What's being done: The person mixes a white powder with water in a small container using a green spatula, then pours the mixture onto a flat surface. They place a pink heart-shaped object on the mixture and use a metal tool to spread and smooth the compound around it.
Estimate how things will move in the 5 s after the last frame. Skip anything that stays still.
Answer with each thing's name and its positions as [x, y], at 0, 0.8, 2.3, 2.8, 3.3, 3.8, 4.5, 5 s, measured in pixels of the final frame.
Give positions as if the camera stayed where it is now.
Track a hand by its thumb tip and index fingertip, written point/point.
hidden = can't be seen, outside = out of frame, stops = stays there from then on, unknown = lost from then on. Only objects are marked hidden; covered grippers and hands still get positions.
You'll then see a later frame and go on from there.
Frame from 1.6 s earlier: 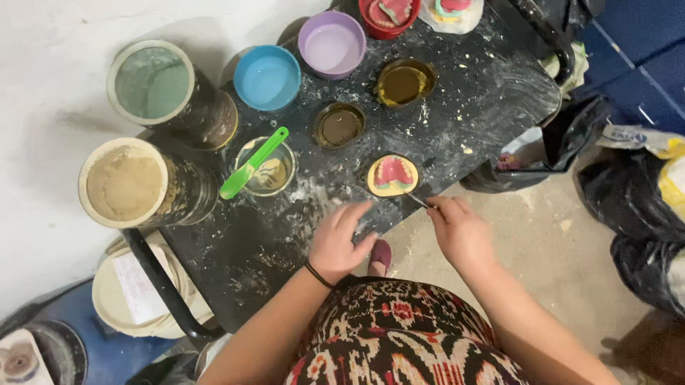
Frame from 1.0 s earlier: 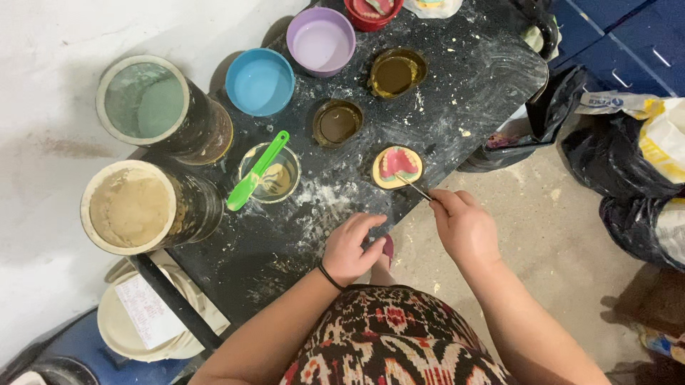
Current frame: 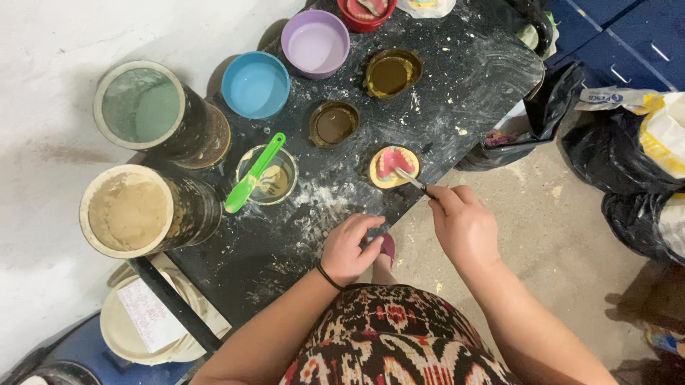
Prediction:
metal spatula knife with dark handle: [421, 186] [417, 197] [303, 186] [374, 135] [429, 124] [444, 135] [436, 153] [433, 159]
left hand: [379, 236]/[383, 219] [378, 237]/[382, 220] [300, 208]/[242, 139] [304, 201]/[259, 140] [414, 209]/[341, 150] [399, 202]/[384, 140] [362, 194]/[366, 143] [372, 208]/[380, 184]
right hand: [434, 203]/[433, 192] [431, 212]/[430, 202] [319, 192]/[310, 181] [395, 157]/[390, 136] [435, 131]/[422, 145] [446, 139]/[432, 150] [440, 158]/[428, 171] [410, 172]/[412, 159]

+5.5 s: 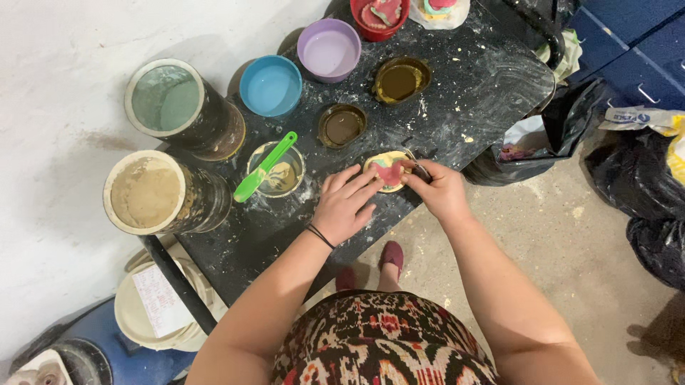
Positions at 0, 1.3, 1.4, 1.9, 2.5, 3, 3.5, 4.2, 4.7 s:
metal spatula knife with dark handle: [418, 167] [425, 159] [421, 161] [417, 163] [419, 164] [444, 165] [433, 169] [430, 189] [409, 199]
left hand: [373, 203]/[384, 180] [370, 202]/[379, 176] [370, 200]/[380, 178] [366, 199]/[380, 179] [369, 202]/[381, 179] [372, 204]/[384, 181] [371, 204]/[384, 181] [370, 204]/[385, 181] [342, 207]/[346, 174]
right hand: [400, 179]/[406, 165] [399, 172]/[407, 158] [398, 175]/[406, 160] [399, 176]/[404, 163] [398, 178]/[406, 161] [450, 174]/[449, 161] [442, 176]/[438, 166] [441, 197]/[434, 189] [410, 206]/[406, 192]

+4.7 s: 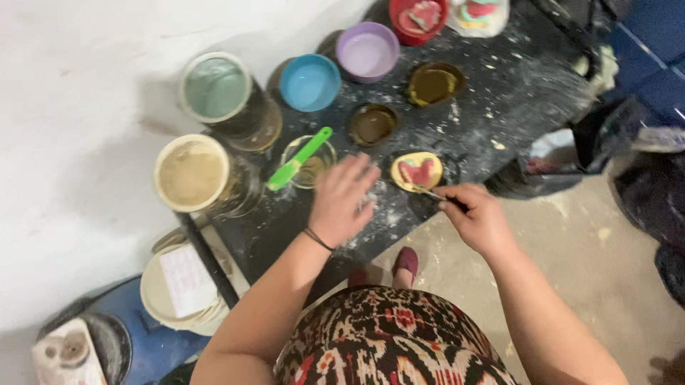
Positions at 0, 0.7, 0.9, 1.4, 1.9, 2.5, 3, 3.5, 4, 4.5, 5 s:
metal spatula knife with dark handle: [439, 197] [442, 148] [465, 200] [458, 190] [464, 168] [464, 194] [474, 164] [326, 166] [330, 178] [436, 196] [438, 201]
left hand: [372, 200]/[380, 168] [343, 185]/[308, 124] [377, 197]/[358, 139] [396, 212]/[387, 164] [392, 220]/[385, 177] [402, 209]/[399, 160] [408, 202]/[403, 151] [310, 197]/[293, 136] [313, 191]/[288, 134] [355, 228]/[354, 192] [384, 252]/[387, 241]
right hand: [439, 204]/[436, 190] [447, 163]/[443, 142] [472, 209]/[470, 197] [467, 196]/[468, 188] [469, 172]/[468, 164] [465, 205]/[465, 195] [478, 175]/[480, 162] [340, 147]/[337, 149] [347, 173]/[348, 178] [445, 203]/[442, 191] [444, 204]/[440, 197]

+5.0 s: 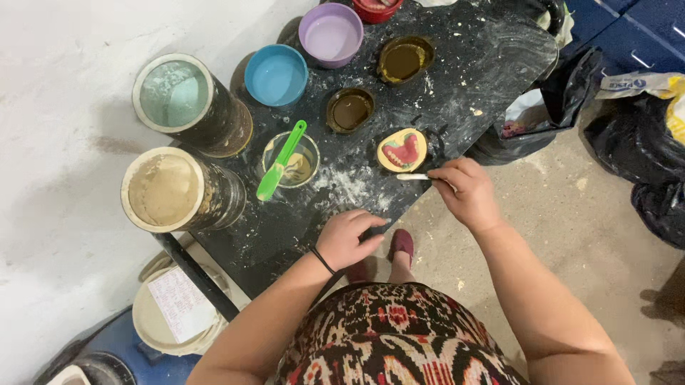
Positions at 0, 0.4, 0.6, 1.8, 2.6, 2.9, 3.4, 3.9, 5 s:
metal spatula knife with dark handle: [428, 176] [428, 171] [432, 174] [432, 168] [442, 164] [444, 163] [453, 156] [448, 147] [435, 170]
left hand: [382, 237]/[384, 225] [382, 238]/[383, 227] [382, 238]/[383, 227] [383, 237]/[383, 228] [382, 238]/[383, 227] [382, 237]/[383, 228] [382, 236]/[382, 225] [402, 193]/[381, 132] [384, 244]/[389, 223]
right hand: [434, 178]/[430, 172] [434, 171]/[429, 167] [436, 177]/[434, 172] [442, 172]/[440, 166] [451, 165]/[450, 159] [451, 166]/[451, 159] [458, 165]/[455, 156] [449, 148]/[443, 150] [440, 171]/[439, 165]

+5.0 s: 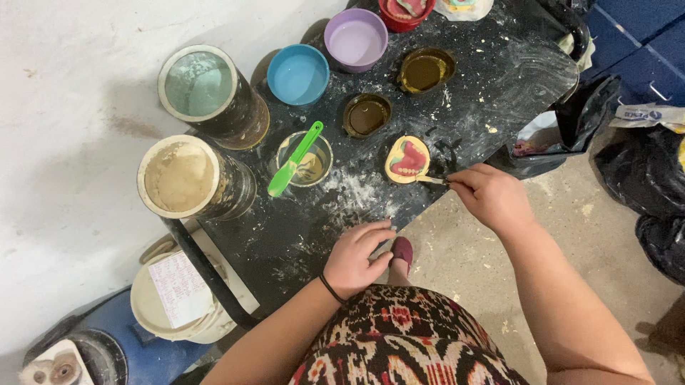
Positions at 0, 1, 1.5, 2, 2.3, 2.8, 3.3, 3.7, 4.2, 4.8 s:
metal spatula knife with dark handle: [446, 183] [458, 164] [381, 159] [345, 166] [324, 169] [447, 183] [441, 189] [446, 193] [439, 187] [446, 184]
left hand: [389, 251]/[396, 230] [393, 256]/[399, 239] [313, 196]/[301, 164] [307, 194]/[282, 125] [308, 193]/[280, 125] [368, 229]/[373, 206] [381, 246]/[384, 232] stops
right hand: [451, 185]/[451, 179] [461, 171]/[464, 162] [391, 169]/[386, 152] [322, 152]/[325, 156] [326, 166]/[331, 167] [460, 190]/[456, 180] [443, 187]/[438, 182] [456, 199]/[455, 192] [443, 189]/[440, 183] [452, 187]/[449, 181]

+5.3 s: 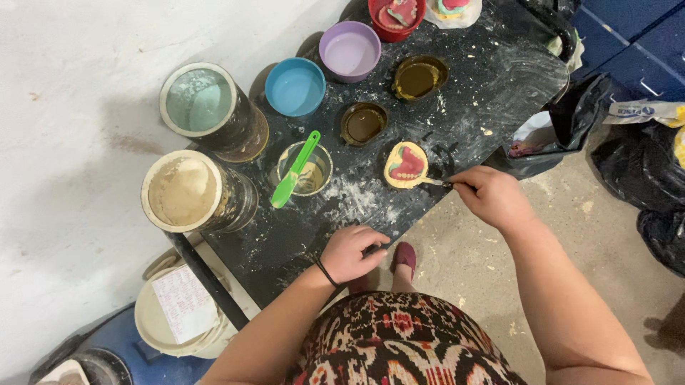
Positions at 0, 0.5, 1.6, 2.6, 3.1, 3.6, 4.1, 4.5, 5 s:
metal spatula knife with dark handle: [449, 184] [456, 176] [338, 177] [454, 162] [441, 149] [439, 193] [446, 183] [449, 180] [449, 173]
left hand: [386, 251]/[386, 242] [385, 251]/[387, 243] [329, 188]/[297, 129] [417, 212]/[381, 137] [411, 237]/[377, 172] [394, 247]/[391, 213] [392, 247]/[390, 224] stops
right hand: [454, 185]/[451, 180] [463, 179]/[461, 172] [361, 186]/[357, 185] [458, 159]/[445, 171] [444, 161]/[442, 161] [445, 196]/[446, 190] [452, 188]/[453, 181] [454, 182]/[455, 177] [453, 179]/[455, 170]

